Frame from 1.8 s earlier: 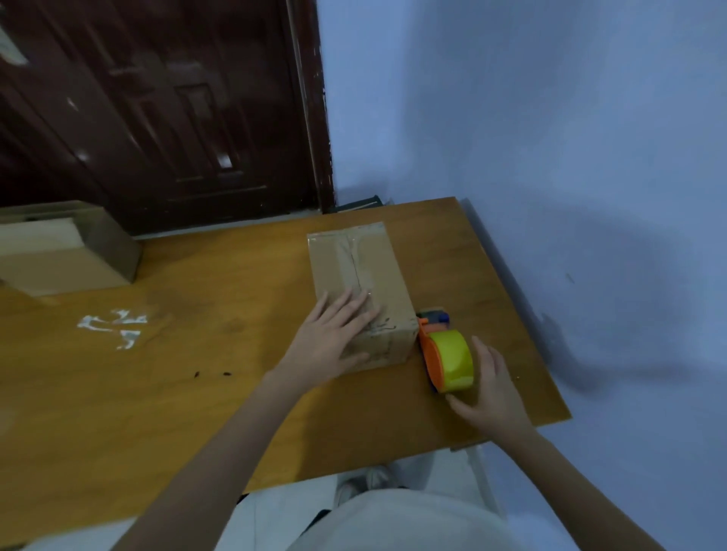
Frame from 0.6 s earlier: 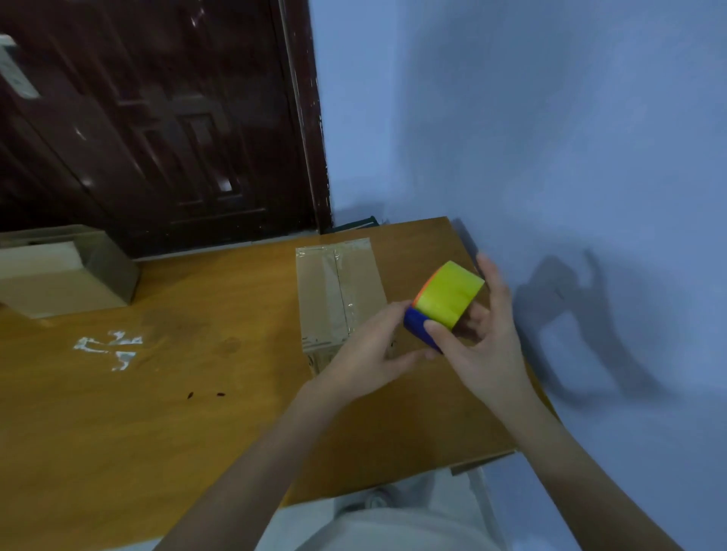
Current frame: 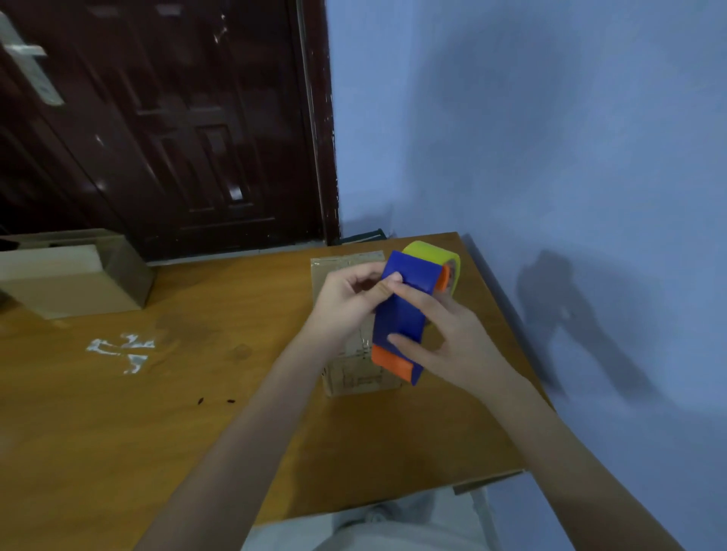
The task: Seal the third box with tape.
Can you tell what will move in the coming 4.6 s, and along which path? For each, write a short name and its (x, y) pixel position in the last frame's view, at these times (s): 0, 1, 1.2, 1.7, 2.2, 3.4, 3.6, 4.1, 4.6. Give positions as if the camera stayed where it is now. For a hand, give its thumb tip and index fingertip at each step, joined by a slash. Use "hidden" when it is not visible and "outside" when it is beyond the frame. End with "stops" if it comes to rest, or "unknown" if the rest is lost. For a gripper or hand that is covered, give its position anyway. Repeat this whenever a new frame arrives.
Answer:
blue and orange tape dispenser with yellow roll: (411, 304) (392, 306) (397, 311) (395, 320) (438, 304) (414, 318) stops
left hand: (398, 276)/(409, 268) (332, 332)/(355, 338) (332, 337)/(353, 342) (331, 337)/(339, 355) (288, 356)/(295, 380) (297, 345)/(292, 364) (303, 350)/(301, 364) (315, 352)/(317, 361) (323, 355)/(309, 344)
right hand: (392, 337)/(392, 278) (367, 315)/(398, 272) (378, 311)/(410, 279) (381, 320)/(413, 298) (425, 303)/(457, 286) (371, 341)/(379, 314) (370, 341)/(372, 315) (370, 339)/(374, 314) (374, 338)/(383, 317)

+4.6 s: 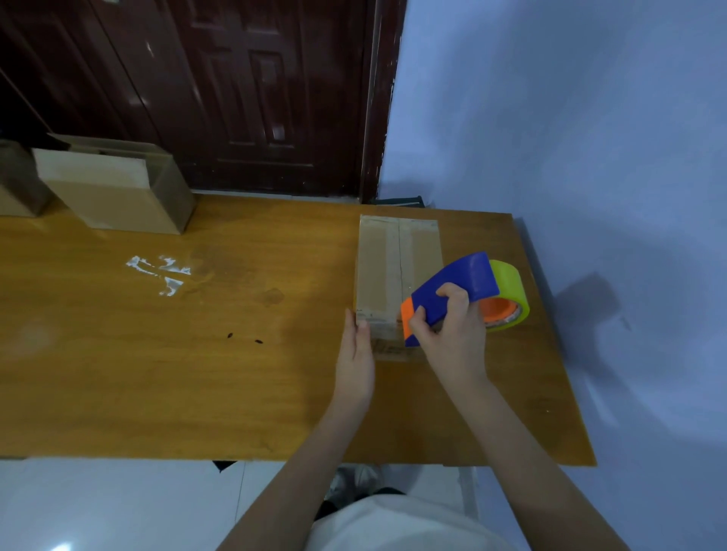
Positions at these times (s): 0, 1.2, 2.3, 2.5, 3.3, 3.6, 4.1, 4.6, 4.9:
blue and orange tape dispenser with yellow roll: (467, 295) (506, 311) (522, 321) (516, 318) (508, 308) (492, 336) (503, 356) (490, 369) (507, 359)
left hand: (365, 317)/(348, 302) (381, 356)/(395, 318) (391, 356)/(405, 320) (396, 347)/(411, 309) (417, 359)/(421, 317) (416, 357)/(420, 317) (437, 361)/(448, 338) (505, 415)/(496, 380) (507, 388)/(500, 381)
right hand: (421, 311)/(435, 290) (522, 296)/(546, 301) (491, 317)/(520, 303) (485, 311)/(510, 298) (466, 300)/(488, 286) (457, 332)/(476, 319) (493, 325)/(506, 310) (523, 332)/(510, 330) (551, 337)/(541, 333)

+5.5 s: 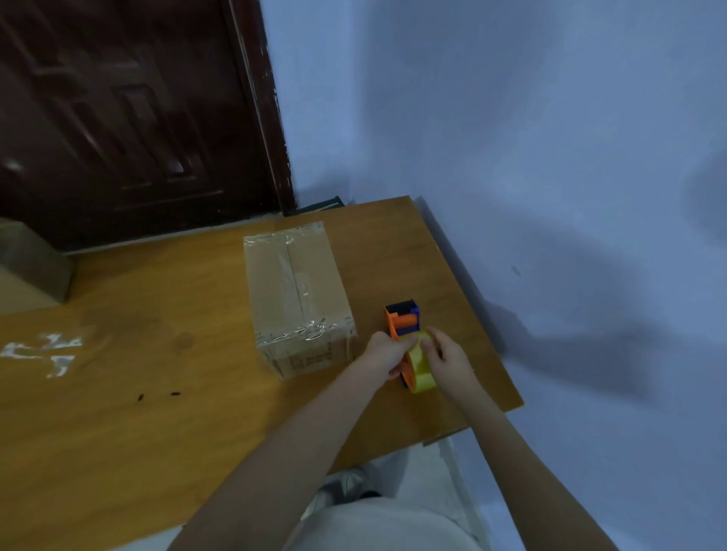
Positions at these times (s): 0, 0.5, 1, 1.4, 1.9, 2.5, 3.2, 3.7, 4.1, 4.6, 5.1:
blue and orange tape dispenser with yellow roll: (411, 347) (407, 338) (384, 356) stops
cardboard box with printed Chinese characters: (299, 299) (299, 299) (299, 299) (299, 299) (282, 314) stops
left hand: (417, 333)/(407, 347) (407, 325)/(402, 355) (256, 334)/(269, 334) (246, 366)/(246, 353) (254, 376)/(253, 366) (259, 370)/(253, 366) (260, 345)/(249, 326) (265, 355)/(253, 344) (280, 370)/(259, 339) (278, 368)/(263, 338) (264, 365)/(266, 332)
right hand: (421, 337)/(424, 324) (421, 322)/(415, 320) (369, 317)/(358, 310) (350, 339)/(343, 321) (342, 347)/(341, 334) (337, 348)/(342, 338) (323, 333)/(320, 318) (338, 349)/(321, 332) (293, 363)/(318, 336) (322, 348)/(318, 330) (346, 334)/(318, 326)

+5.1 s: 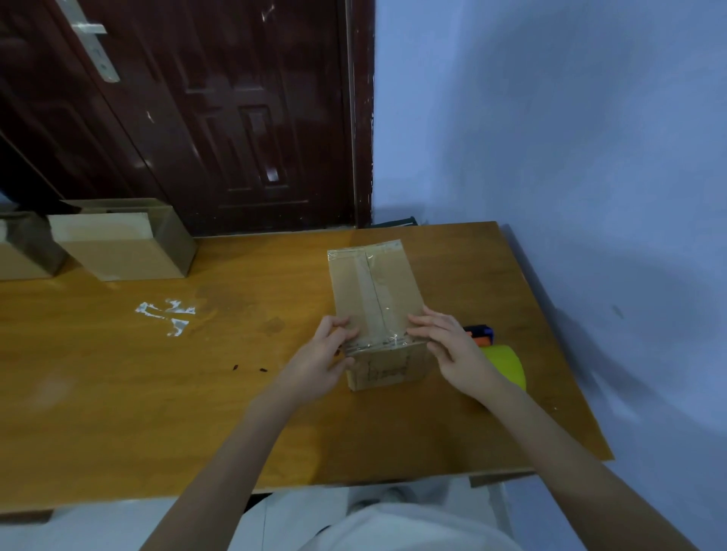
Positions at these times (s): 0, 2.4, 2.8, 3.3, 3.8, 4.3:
cardboard box with printed Chinese characters: (378, 312) (331, 237) (307, 224) (311, 254) (306, 261) (281, 220)
left hand: (352, 356)/(356, 327) (298, 227)/(268, 220) (278, 244)/(230, 222) (278, 262)/(236, 245) (267, 273)/(242, 257) (238, 238)/(221, 222)
right hand: (431, 343)/(406, 330) (357, 261)/(391, 233) (328, 235)/(368, 202) (352, 224)/(379, 231) (329, 261)/(364, 233) (305, 232)/(329, 209)

